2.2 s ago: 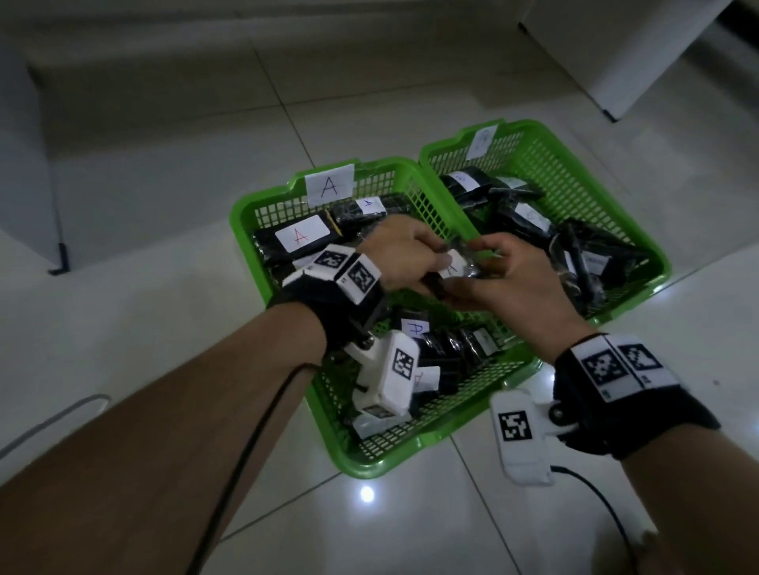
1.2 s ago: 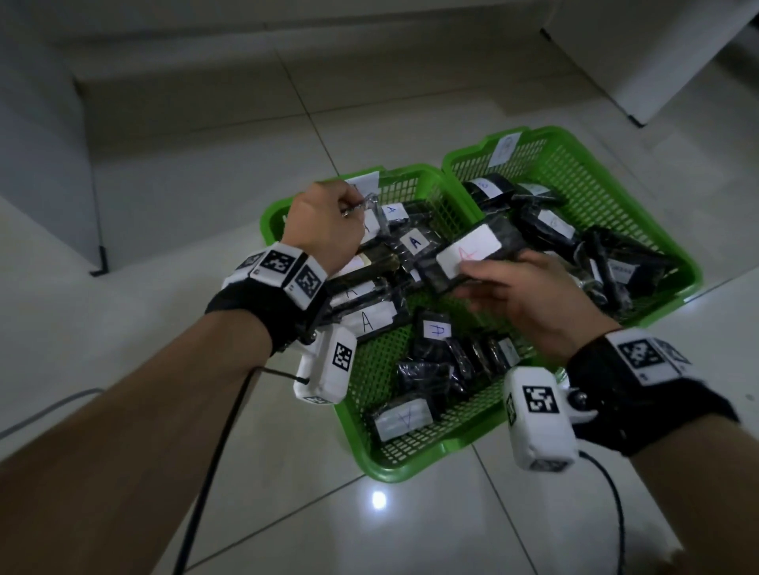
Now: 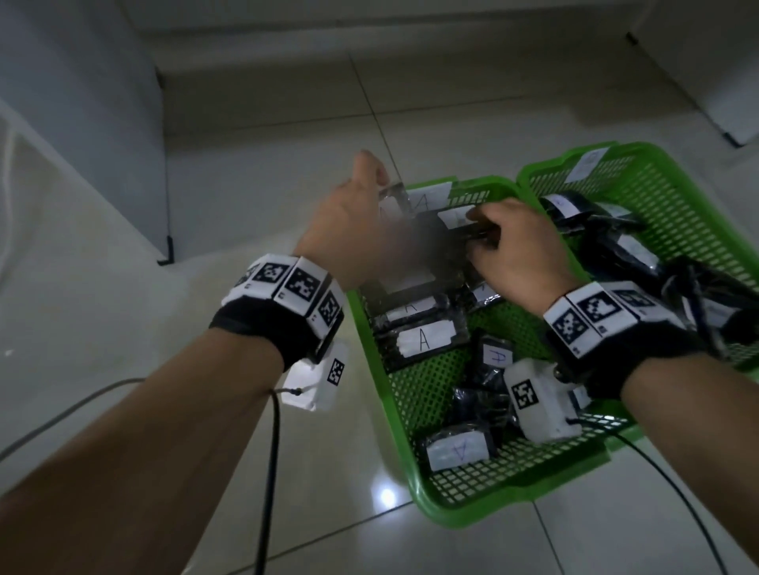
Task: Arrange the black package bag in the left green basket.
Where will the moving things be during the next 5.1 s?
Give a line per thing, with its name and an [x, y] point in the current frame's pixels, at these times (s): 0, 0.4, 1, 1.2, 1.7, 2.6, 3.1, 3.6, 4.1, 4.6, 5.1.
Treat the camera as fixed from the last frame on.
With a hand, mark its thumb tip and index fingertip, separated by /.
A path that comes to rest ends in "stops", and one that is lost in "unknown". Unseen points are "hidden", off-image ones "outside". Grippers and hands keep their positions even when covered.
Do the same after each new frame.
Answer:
small black package with black A label: [395, 204] [393, 234] [380, 248] [382, 248] stops
small black package with blue A label: [496, 356] [496, 356] [496, 356] [496, 356] [496, 356] [496, 356] [496, 356] [496, 365] [461, 259] [538, 237] [490, 247]
left hand: [421, 245]/[389, 188] [410, 264]/[383, 197] [394, 280]/[385, 239] [398, 286]/[390, 239] [403, 307]/[388, 240] [406, 355]/[410, 357] [419, 366]/[434, 377] [420, 365]/[432, 361] [450, 265]/[437, 256] [398, 302]/[394, 250] [388, 307]/[393, 246]
right hand: [471, 237]/[463, 218] [413, 236]/[413, 219] [419, 281]/[427, 270] [420, 301]/[429, 290] [448, 305]/[446, 294] [491, 372]/[493, 338] [495, 353]/[478, 325] [500, 347]/[496, 338] [472, 275]/[485, 237] [549, 271]/[537, 220] [512, 267]/[485, 245]

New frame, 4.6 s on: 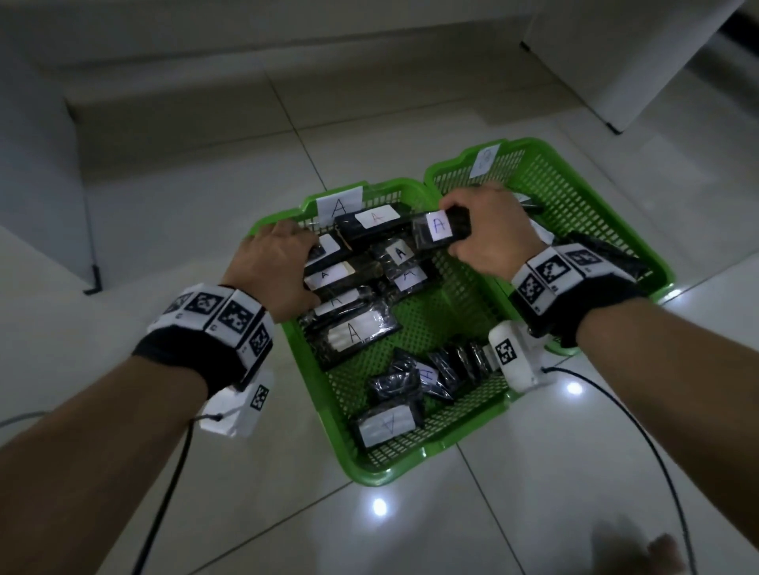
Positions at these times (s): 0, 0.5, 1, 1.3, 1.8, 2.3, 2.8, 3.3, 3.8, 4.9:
small black package with blue A label: [441, 226] [404, 240] [394, 240] stops
small black package with white label: hidden hidden hidden hidden [442, 332] [412, 290] [384, 283] [382, 284] [429, 329] [421, 315]
left hand: [323, 299]/[315, 252] [315, 305]/[315, 248] [325, 296]/[318, 240] [380, 293]/[374, 270] [412, 343]/[404, 332] [401, 316]/[392, 302] [369, 310]/[360, 281] [369, 308]/[354, 300] [373, 360]/[371, 334] [389, 361]/[403, 359]
right hand: [453, 255]/[438, 212] [424, 256]/[399, 239] [435, 250]/[408, 226] [457, 358]/[435, 326] [445, 349]/[436, 333] [446, 308]/[434, 290] [400, 293]/[390, 252] [394, 291]/[384, 269] [441, 308]/[427, 303] [445, 328]/[439, 314]

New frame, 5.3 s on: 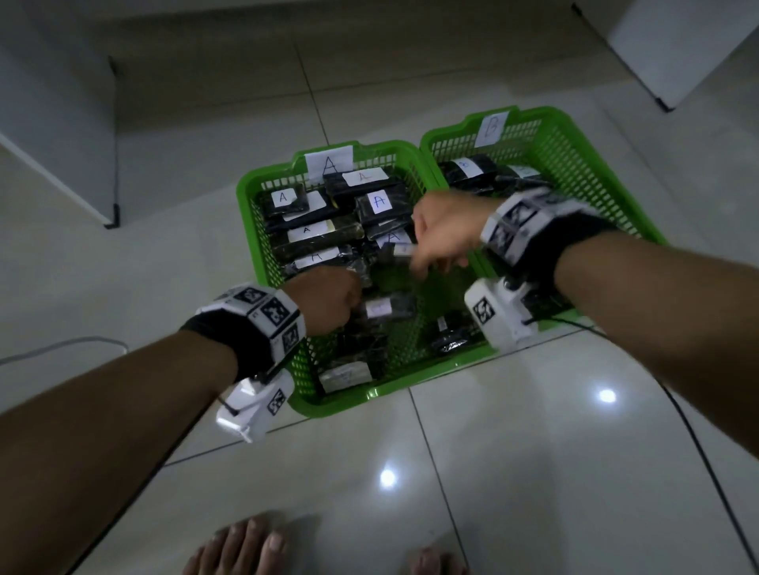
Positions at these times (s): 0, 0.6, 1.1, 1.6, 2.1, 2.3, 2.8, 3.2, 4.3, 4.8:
small black package with purple-marked label: [383, 308] [397, 271] [401, 278] [393, 270] [396, 270] [396, 270] hidden hidden hidden hidden
small glossy black package with A label: hidden [357, 224] [338, 217] [338, 217] [340, 223] [351, 187] [404, 245] [408, 265] hidden hidden
small black package with wide A label: [361, 340] [361, 340] [361, 340] [361, 340] [361, 340] [361, 340] [361, 340] [361, 340] [375, 315] [398, 270]
left hand: [347, 298]/[346, 307] [375, 253]/[375, 268] [342, 245]/[348, 255] [344, 256]/[338, 278] [334, 289]/[329, 299] [339, 280]/[334, 293] [402, 271]/[398, 228] [375, 277]/[374, 261] [364, 305]/[371, 293] [342, 346]/[339, 321]
right hand: [417, 280]/[427, 260] [408, 299]/[403, 268] [419, 293]/[408, 260] [410, 261]/[399, 262] [341, 240]/[343, 213] [353, 201]/[359, 193] [418, 242]/[413, 223] [432, 270]/[426, 255] [397, 283]/[388, 288] [408, 268]/[396, 252]

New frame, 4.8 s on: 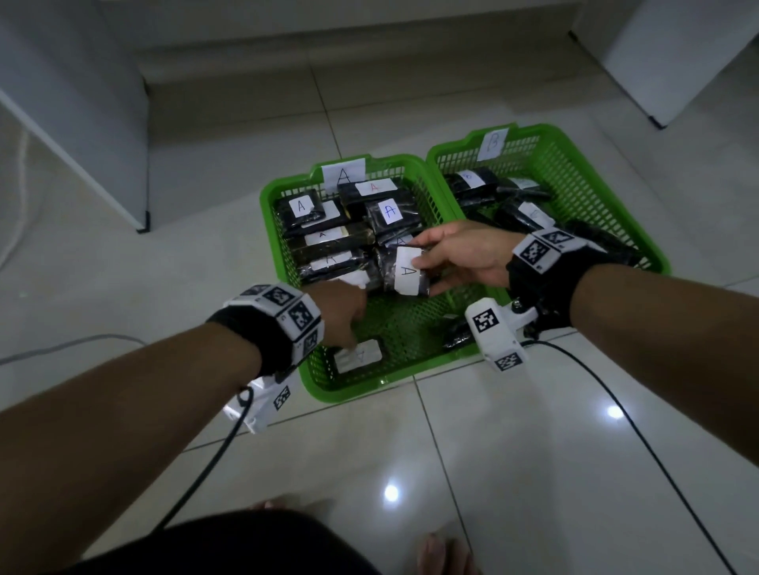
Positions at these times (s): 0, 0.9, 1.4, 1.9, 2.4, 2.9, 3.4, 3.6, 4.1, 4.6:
small black package with wide A label: [406, 270] [415, 233] [386, 231] [391, 196] [390, 208] [388, 203] [398, 213] [409, 216] [371, 260] [317, 293]
black package with large faint A label: [357, 356] [340, 279] [344, 276] [348, 217] [346, 212] [337, 274] [340, 219] stops
left hand: [354, 341]/[351, 319] [330, 275]/[344, 257] [348, 294]/[324, 282] [358, 231]/[352, 253] [352, 233]/[350, 203] [337, 302]/[332, 267] [347, 243]/[332, 216] [353, 242]/[339, 216] [306, 216]/[307, 214] [286, 260]/[296, 250]
right hand: [415, 269]/[404, 255] [420, 234]/[397, 208] [383, 253]/[378, 224] [364, 236]/[371, 219] [382, 208]/[389, 209] [371, 234]/[389, 204] [378, 241]/[396, 206] [389, 245]/[409, 210] [364, 295]/[366, 251] [325, 318]/[316, 281]

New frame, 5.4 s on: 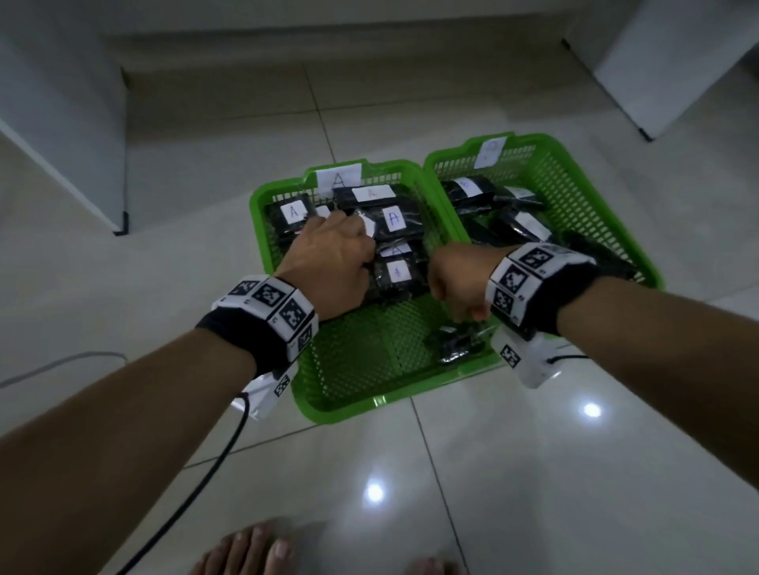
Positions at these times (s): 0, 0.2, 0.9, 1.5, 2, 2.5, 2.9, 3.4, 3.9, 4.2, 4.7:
black package with large faint A label: [365, 225] [362, 254] [362, 260] [363, 265] [347, 222] [354, 220] [348, 219] stops
small shiny black package with blue A label: [451, 340] [461, 346] [411, 271] [395, 238] [411, 270] [399, 263] [359, 262] [332, 257] [307, 293] stops
left hand: [359, 270]/[359, 262] [347, 272]/[346, 257] [360, 260]/[352, 242] [370, 287]/[357, 252] [344, 237]/[342, 215] [352, 226]/[352, 205] [352, 247]/[353, 234] [318, 252]/[317, 249] [268, 262]/[277, 244] [313, 250]/[313, 243] [359, 261]/[347, 252]
right hand: [471, 312]/[472, 304] [438, 351]/[450, 320] [411, 257]/[413, 268] [404, 230]/[391, 245] [410, 253]/[408, 262] [405, 256]/[403, 257] [373, 263]/[362, 232] [321, 289]/[337, 252] [317, 310]/[311, 291] [379, 270]/[373, 264] [440, 365]/[437, 329]

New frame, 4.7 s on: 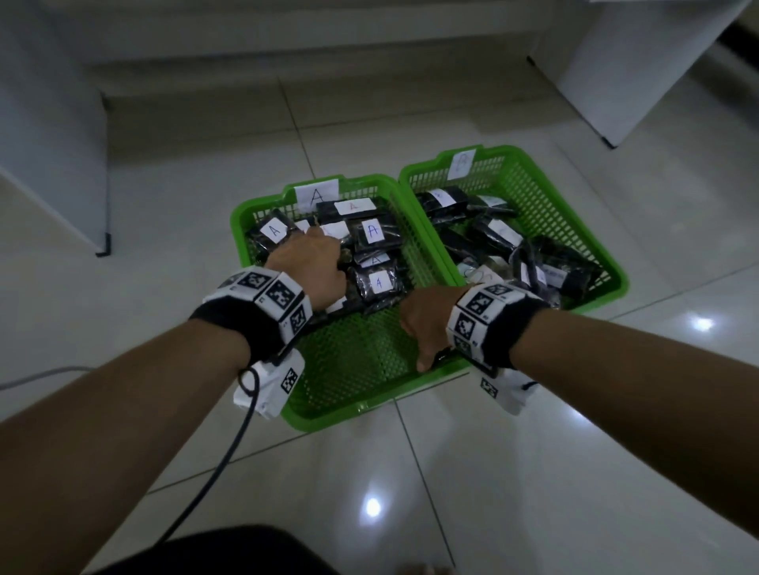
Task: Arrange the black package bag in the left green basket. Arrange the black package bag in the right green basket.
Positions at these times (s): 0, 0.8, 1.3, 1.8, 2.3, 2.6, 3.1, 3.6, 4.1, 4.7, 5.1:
black package with large faint A label: [334, 231] [334, 231] [323, 237] [314, 238] [294, 245] [295, 245] [297, 247] [289, 247] stops
small black package with thin A label: [444, 354] [363, 271] [353, 275] [368, 262] [361, 242] [348, 231] [327, 239] stops
left hand: [339, 273]/[328, 264] [268, 252]/[280, 226] [291, 237]/[291, 220] [306, 258]/[307, 238] [280, 266]/[284, 245] [290, 257]/[294, 236] [286, 262]/[294, 236] [284, 251]/[284, 230] [331, 107]/[321, 110] [433, 90]/[413, 94] [461, 75]/[433, 77]
right hand: [421, 369]/[418, 334] [341, 257]/[342, 265] [332, 260]/[334, 265] [372, 256]/[361, 248] [373, 248]/[368, 231] [354, 241]/[363, 240] [330, 248]/[341, 252] [348, 216]/[360, 233] [403, 189]/[411, 201] [455, 204]/[465, 213] [462, 210]/[472, 219]

